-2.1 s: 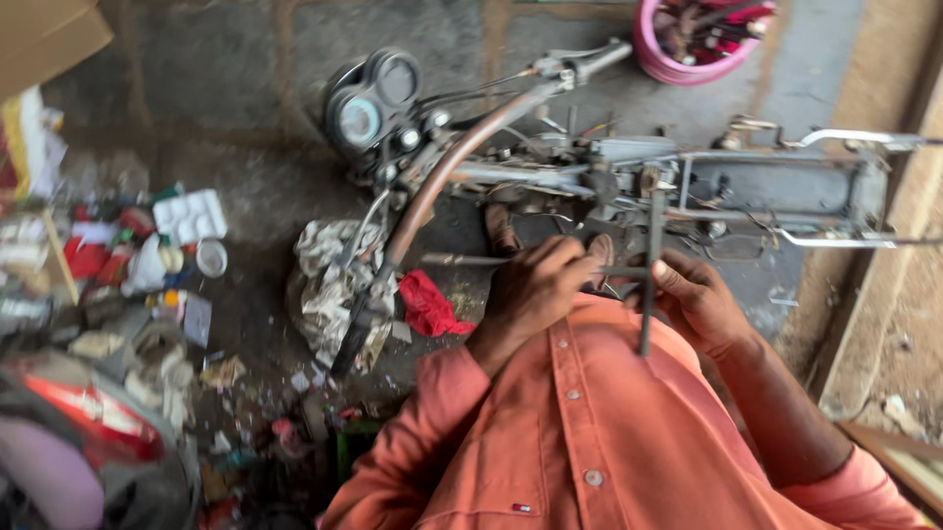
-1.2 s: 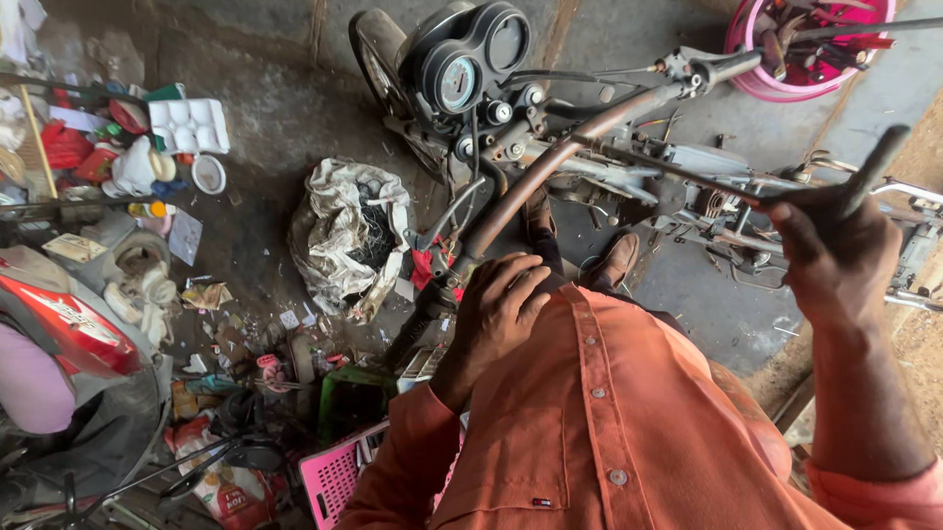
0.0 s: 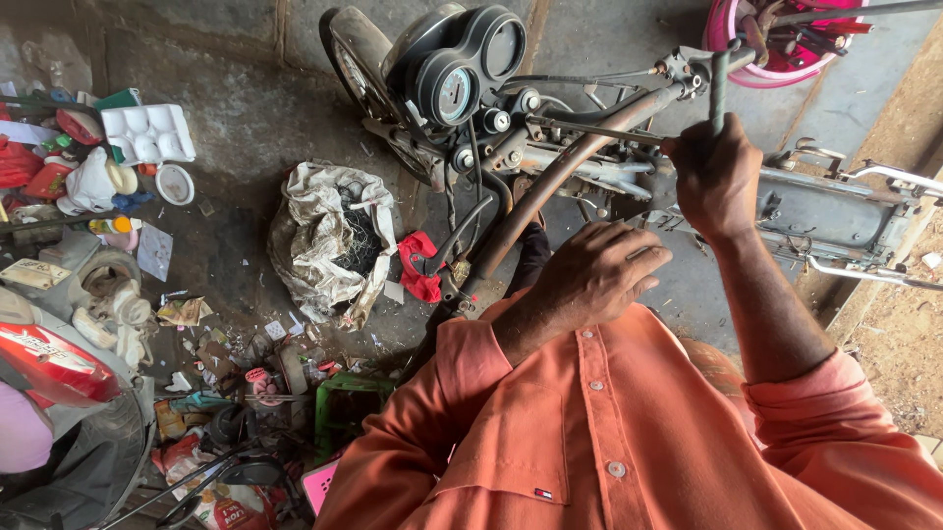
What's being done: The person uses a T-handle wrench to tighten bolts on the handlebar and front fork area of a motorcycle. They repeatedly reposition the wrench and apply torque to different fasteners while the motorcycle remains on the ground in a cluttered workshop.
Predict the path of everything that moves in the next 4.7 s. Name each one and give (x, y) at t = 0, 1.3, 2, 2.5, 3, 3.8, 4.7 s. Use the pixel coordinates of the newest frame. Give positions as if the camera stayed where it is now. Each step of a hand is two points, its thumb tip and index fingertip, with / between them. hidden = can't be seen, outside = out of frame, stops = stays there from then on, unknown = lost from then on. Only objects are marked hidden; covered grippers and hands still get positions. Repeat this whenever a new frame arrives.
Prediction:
T-handle wrench: (645, 138) (701, 107) (695, 110) (662, 130) (599, 125) (654, 138) (696, 120)
left hand: (652, 286)/(663, 254) (678, 107)/(660, 98) (682, 128)/(672, 133) (712, 88)/(705, 136) (667, 91)/(656, 133) (628, 108)/(641, 154) (703, 167)/(662, 151)
right hand: (670, 139)/(693, 143) (762, 73)/(737, 81) (759, 80)/(719, 103) (728, 104)/(715, 120) (802, 93)/(747, 120) (810, 28)/(760, 76) (732, 34)/(706, 45)

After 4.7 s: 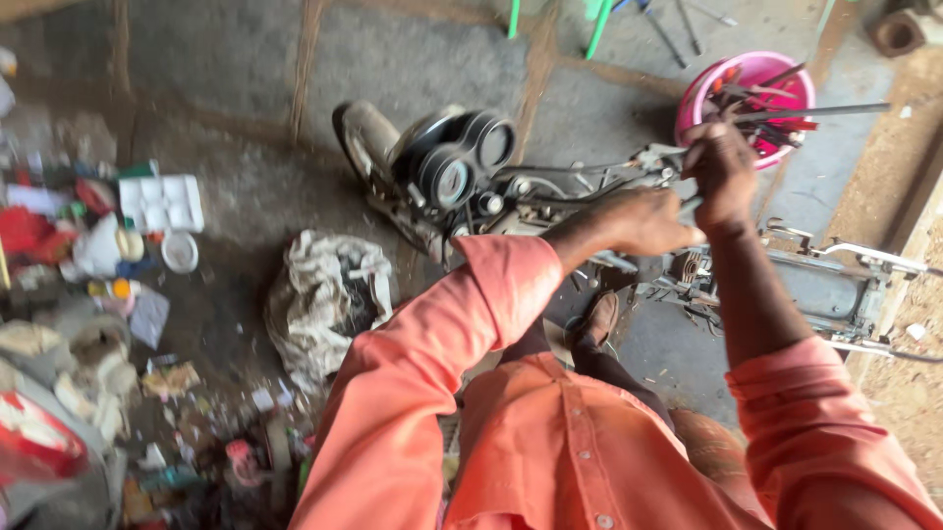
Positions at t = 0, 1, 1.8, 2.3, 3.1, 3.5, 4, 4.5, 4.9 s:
T-handle wrench: (687, 203) (687, 196) (628, 197) (622, 218) (644, 222) (654, 205) (664, 198) (645, 201) (648, 201)
left hand: (697, 246)/(657, 229) (696, 207)/(680, 211) (610, 219)/(602, 228) (628, 219)/(608, 221) (638, 203)/(629, 210) (664, 100)/(687, 131) (655, 107)/(648, 144) (584, 252)/(590, 276) (658, 226)/(645, 207)
right hand: (713, 132)/(690, 139) (669, 81)/(672, 113) (634, 196)/(657, 190) (652, 176)/(678, 190) (650, 230)/(673, 212) (665, 217)/(649, 230) (680, 191)/(660, 218) (731, 130)/(691, 147) (664, 110)/(647, 122)

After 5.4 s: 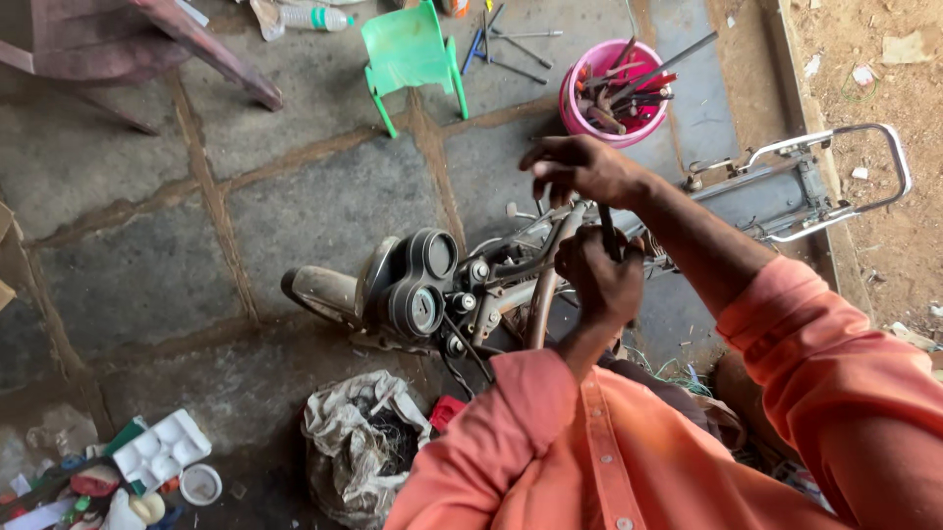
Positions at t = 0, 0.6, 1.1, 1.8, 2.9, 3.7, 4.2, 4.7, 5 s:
T-handle wrench: (607, 236) (597, 229) (604, 227) (603, 232) (591, 261) (603, 259) (626, 255) (616, 249) (613, 249)
left hand: (641, 241)/(627, 246) (630, 230)/(603, 225) (567, 152)/(575, 165) (609, 277)/(599, 291) (597, 241)/(560, 223) (570, 172)/(584, 177) (589, 164)/(603, 168) (607, 273)/(620, 268) (612, 229)/(605, 221)
right hand: (540, 181)/(519, 171) (571, 170)/(562, 138) (640, 218)/(629, 212) (639, 118)/(610, 112) (487, 194)/(453, 164) (640, 269)/(625, 264) (679, 248)/(650, 256) (665, 132)/(629, 143) (608, 135)/(575, 134)

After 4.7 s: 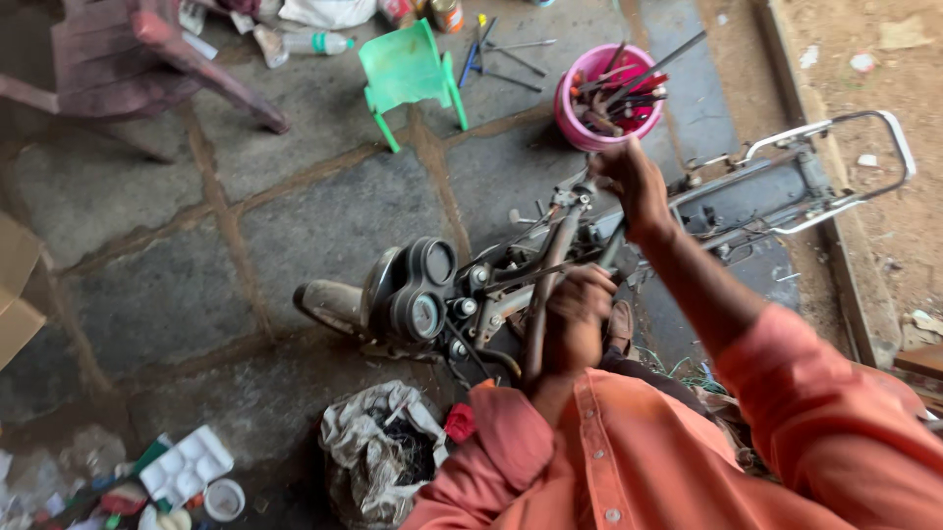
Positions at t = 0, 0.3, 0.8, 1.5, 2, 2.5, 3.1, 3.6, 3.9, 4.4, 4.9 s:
T-handle wrench: (597, 259) (594, 259) (582, 265) (583, 254) (583, 246) (594, 248) (589, 259) (607, 253) (614, 262) (613, 254) (617, 231)
left hand: (585, 284)/(598, 278) (588, 240)/(583, 233) (622, 265)/(592, 245) (559, 250)/(555, 234) (564, 214)/(541, 180) (529, 231)/(554, 234) (578, 270)/(569, 265) (633, 275)/(615, 258) (649, 254)/(607, 250) (631, 248)/(596, 235) (581, 194)/(587, 191)
right hand: (637, 144)/(604, 157) (580, 150)/(551, 152) (507, 192)/(474, 187) (500, 267)/(491, 215) (633, 232)/(611, 245) (669, 201)/(636, 225) (543, 170)/(530, 180) (527, 188)/(516, 202) (512, 288)/(489, 281) (587, 218)/(576, 188) (684, 219)/(659, 224)

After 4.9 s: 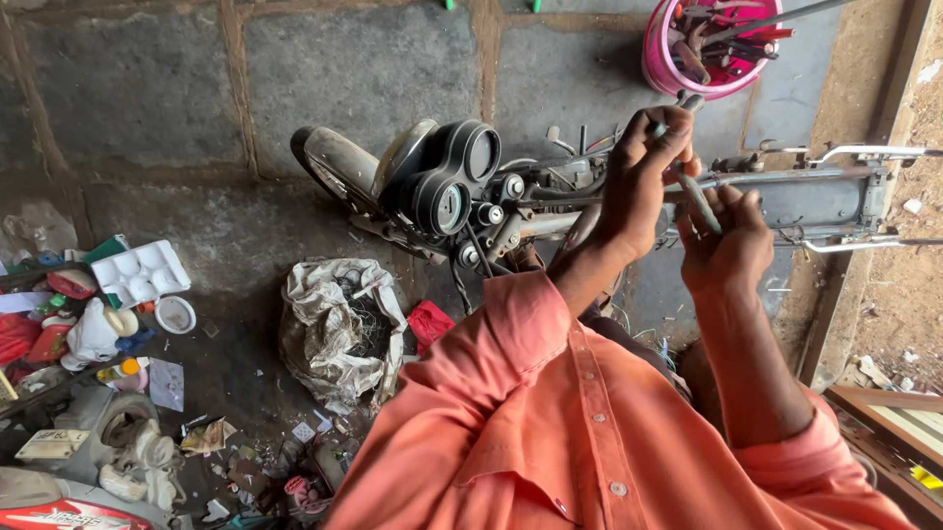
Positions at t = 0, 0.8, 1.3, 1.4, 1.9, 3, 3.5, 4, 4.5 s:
T-handle wrench: (685, 184) (654, 209) (694, 215) (703, 223) (702, 226) (688, 215) (689, 208) (690, 199) (695, 212)
left hand: (682, 130)/(686, 128) (693, 254)/(666, 219) (714, 220)/(688, 116) (717, 225)/(710, 128) (717, 135)/(733, 151) (696, 316)/(685, 187) (742, 240)/(699, 185) (714, 180)/(706, 170) (703, 275)/(712, 280)
right hand: (754, 195)/(725, 190) (627, 70)/(607, 66) (779, 161)/(758, 146) (756, 231)/(717, 224) (768, 263)/(695, 249) (726, 50)/(650, 61) (590, 262)/(522, 151) (781, 150)/(765, 119) (827, 91)/(748, 93)

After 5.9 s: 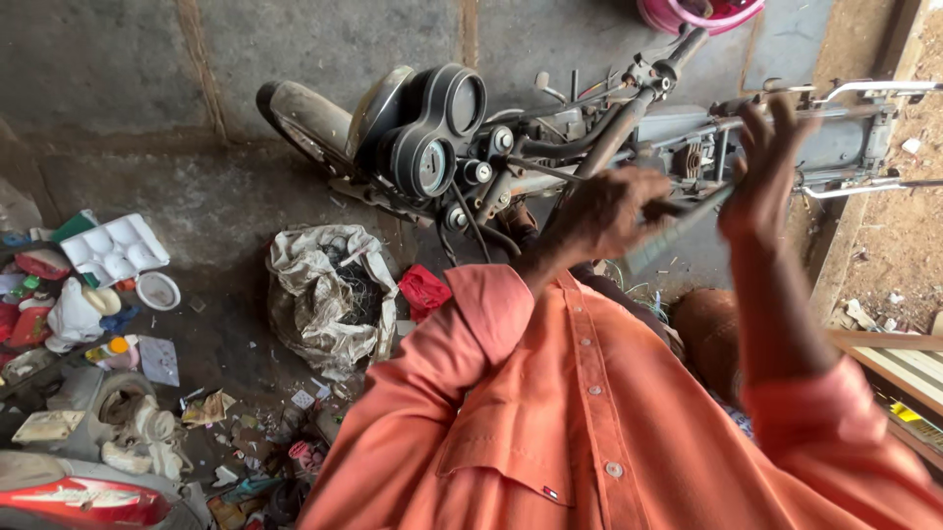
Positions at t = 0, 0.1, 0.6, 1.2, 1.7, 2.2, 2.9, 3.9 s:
T-handle wrench: (678, 211) (681, 204) (665, 163) (651, 148) (668, 167) (664, 169) (658, 169) (651, 170)
left hand: (685, 214)/(658, 197) (683, 211)/(659, 192) (651, 173)/(643, 158) (635, 160)/(638, 141) (631, 167)/(635, 153) (629, 177)/(631, 162) (623, 170)/(620, 156) (608, 165)/(616, 154)
right hand: (818, 103)/(774, 79) (767, 39)/(727, 24) (672, 226)/(716, 137) (618, 189)/(652, 113) (816, 46)/outside (747, 151)/(753, 81) (739, 190)/(700, 165) (731, 233)/(693, 176)

